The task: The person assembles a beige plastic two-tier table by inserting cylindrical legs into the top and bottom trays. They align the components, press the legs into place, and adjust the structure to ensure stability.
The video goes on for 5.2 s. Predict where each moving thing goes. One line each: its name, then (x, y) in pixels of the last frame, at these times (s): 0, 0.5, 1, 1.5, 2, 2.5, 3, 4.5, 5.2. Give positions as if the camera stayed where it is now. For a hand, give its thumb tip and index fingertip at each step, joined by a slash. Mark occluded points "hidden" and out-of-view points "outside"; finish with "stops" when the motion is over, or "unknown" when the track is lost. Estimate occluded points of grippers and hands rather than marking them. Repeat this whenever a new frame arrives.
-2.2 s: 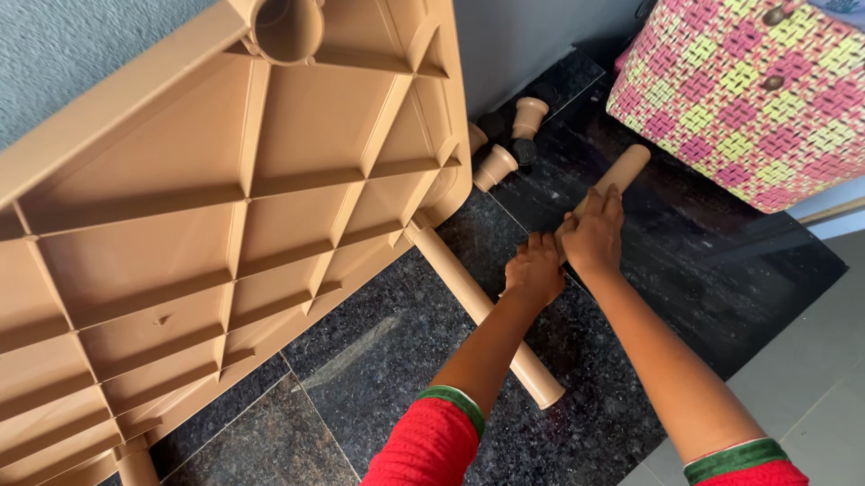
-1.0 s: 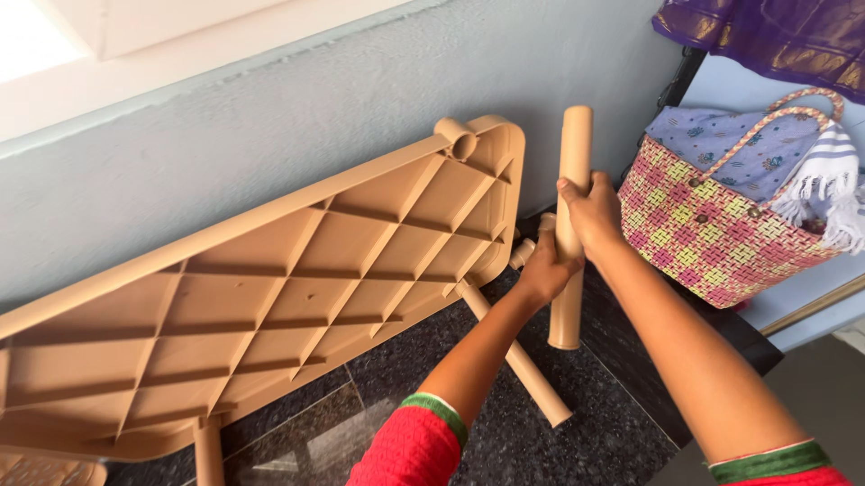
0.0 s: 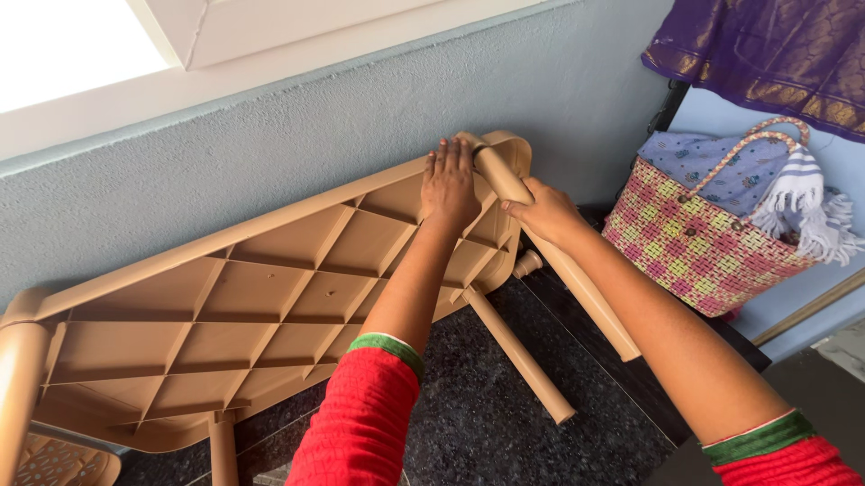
beige cylindrical plastic leg: (549, 243) (545, 223) (562, 234) (562, 231) (559, 234) (556, 234) (556, 234) (545, 244) (543, 244)
left hand: (471, 188)/(461, 138) (466, 203)/(466, 139) (470, 207)/(474, 141) (471, 206)/(472, 142) (468, 207)/(473, 145) (474, 209)/(473, 149) (473, 211)/(478, 149) (472, 177)/(474, 140) (470, 181)/(473, 141)
right hand: (502, 206)/(520, 188) (496, 191)/(517, 176) (494, 187)/(516, 180) (488, 193)/(516, 171) (491, 191)/(513, 162) (488, 195)/(501, 190) (487, 192)/(504, 185) (480, 199)/(485, 195) (478, 200)/(483, 195)

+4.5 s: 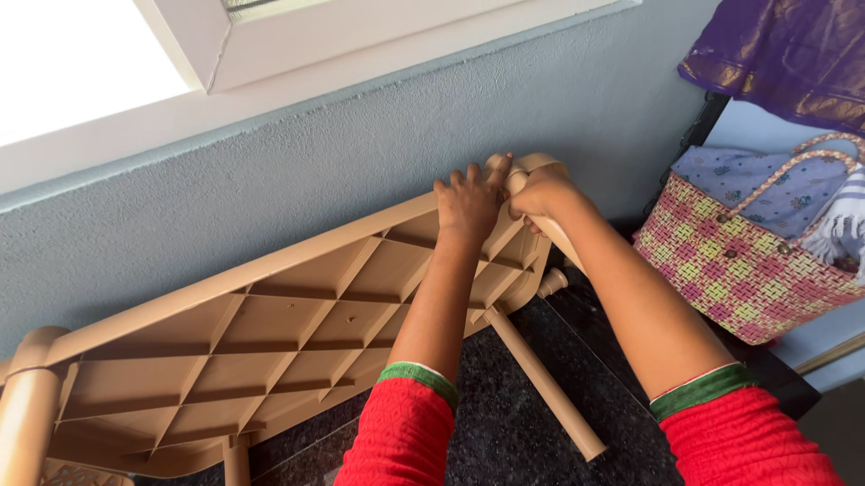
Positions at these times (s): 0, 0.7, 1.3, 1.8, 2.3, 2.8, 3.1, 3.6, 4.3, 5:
beige cylindrical plastic leg: (584, 267) (582, 267) (581, 266) (583, 266) (593, 269) (592, 271) (594, 270) (594, 272) (619, 279) (619, 279)
left hand: (505, 194)/(508, 154) (503, 197)/(506, 155) (500, 197)/(504, 155) (507, 200)/(509, 154) (510, 206)/(511, 155) (510, 202)/(515, 155) (511, 203)/(516, 157) (509, 203)/(514, 157) (498, 216)/(505, 172) (454, 245)/(477, 175)
right hand: (513, 217)/(519, 212) (511, 218)/(516, 213) (508, 217)/(519, 212) (518, 217)/(524, 213) (513, 220)/(521, 211) (520, 215)/(539, 189) (515, 221)/(526, 210) (529, 221)/(538, 208) (513, 215)/(529, 181) (495, 227)/(496, 174)

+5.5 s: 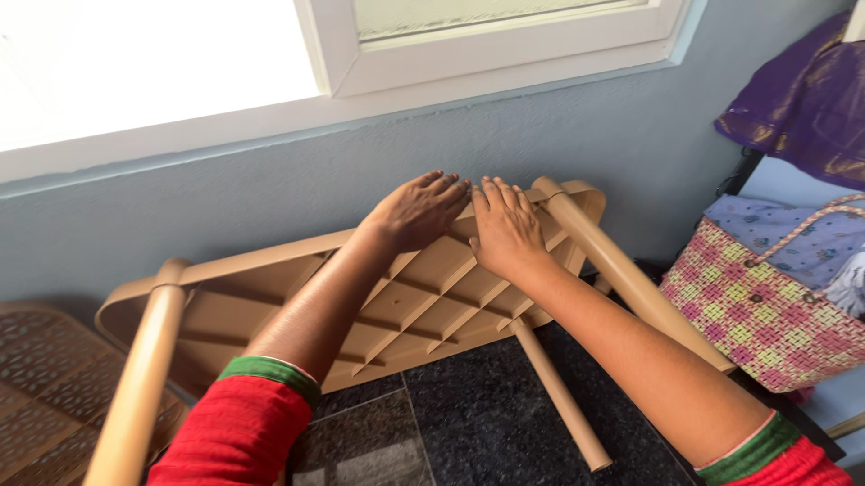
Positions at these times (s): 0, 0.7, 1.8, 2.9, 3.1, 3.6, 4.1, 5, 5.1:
beige cylindrical plastic leg: (632, 281) (632, 281) (632, 281) (630, 265) (660, 250) (802, 251) (831, 260) (777, 224) hidden
solid ribbed beige tray with legs: (373, 286) (373, 286) (373, 286) (434, 275) (463, 270) (577, 277) (597, 283) (586, 258) (586, 258)
left hand: (454, 223)/(472, 186) (304, 255)/(310, 200) (333, 267)/(339, 212) (376, 224)/(381, 228) (405, 212)/(412, 217) (538, 211)/(548, 208) (570, 220)/(579, 211) (491, 197)/(494, 159) (456, 194)/(459, 156)
right hand: (475, 241)/(480, 187) (334, 237)/(320, 196) (369, 247)/(357, 213) (454, 221)/(444, 220) (486, 209)/(479, 210) (608, 225)/(612, 214) (640, 228)/(636, 216) (509, 202)/(506, 163) (471, 194)/(474, 162)

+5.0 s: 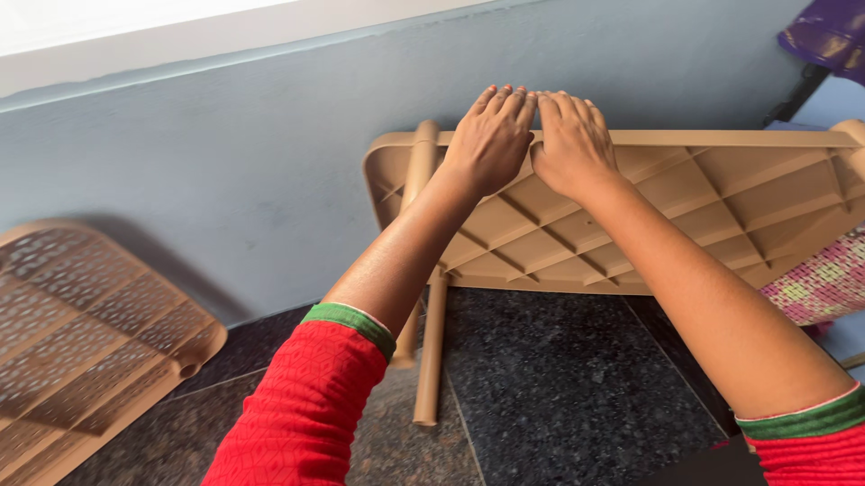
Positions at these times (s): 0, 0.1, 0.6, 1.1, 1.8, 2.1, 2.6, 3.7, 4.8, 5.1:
perforated beige plastic tray: (68, 343) (68, 343) (68, 343) (68, 343) outside outside outside (61, 438) outside (142, 483)
left hand: (524, 134)/(528, 89) (487, 131)/(491, 86) (216, 184)/(201, 131) (70, 231)/(46, 184) outside outside outside (4, 444)/(13, 435) outside outside
right hand: (542, 140)/(540, 95) (502, 131)/(506, 93) (242, 179)/(230, 126) (99, 232)/(80, 178) (23, 298)/outside (11, 307)/outside (84, 300)/(67, 286) (191, 373)/(181, 377) outside outside

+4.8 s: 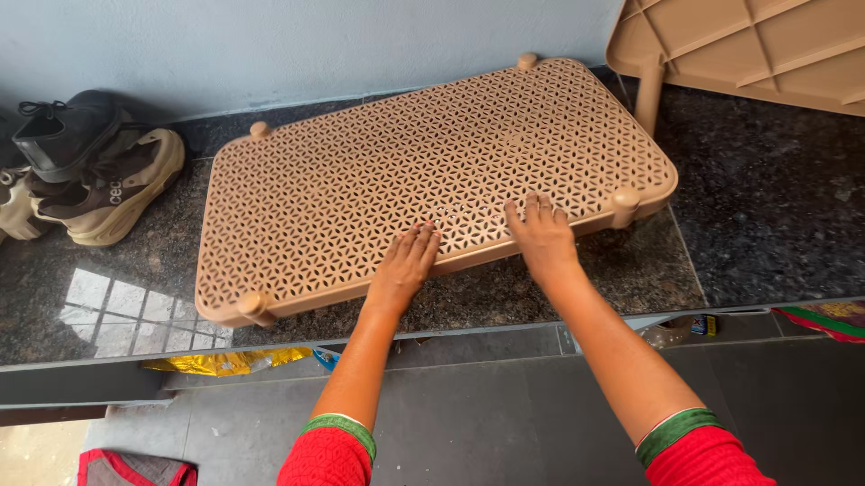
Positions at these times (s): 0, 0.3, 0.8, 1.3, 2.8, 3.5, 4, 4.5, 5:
perforated beige plastic tray: (424, 181) (403, 177) (422, 162) stops
left hand: (408, 258)/(436, 228) (348, 272)/(355, 240) (418, 223)/(398, 188) (455, 176)/(430, 125) outside outside outside outside outside
right hand: (536, 238)/(513, 200) (476, 254)/(463, 224) (481, 225)/(488, 191) (508, 185)/(518, 130) outside outside outside outside outside

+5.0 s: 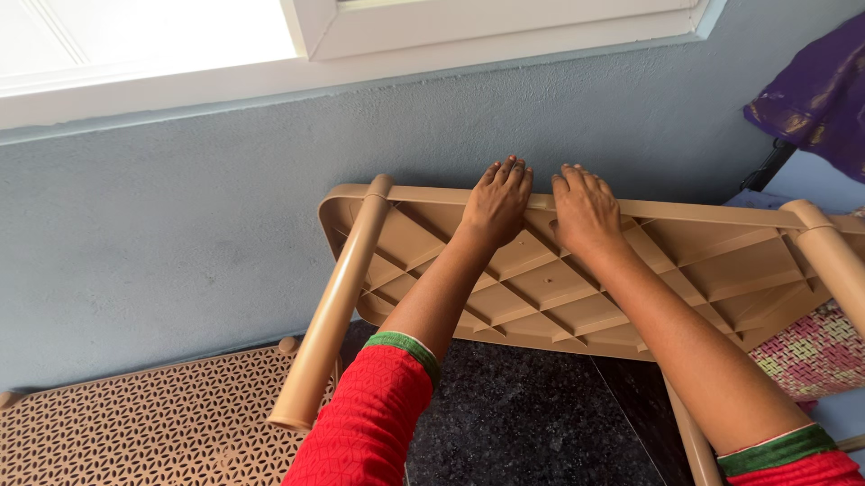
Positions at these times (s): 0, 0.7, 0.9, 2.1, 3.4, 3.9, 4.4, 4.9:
beige cylindrical plastic leg: (846, 281) (825, 278) (827, 281) hidden outside outside outside hidden
solid ribbed beige tray with legs: (573, 270) (568, 267) (569, 270) (353, 250) outside outside outside outside
left hand: (517, 212)/(525, 167) (509, 206)/(513, 203) (507, 205)/(513, 205) (320, 105)/(329, 113) outside outside outside outside
right hand: (556, 224)/(560, 177) (568, 223)/(577, 211) (568, 224)/(574, 211) (412, 146)/(424, 120) outside outside outside outside

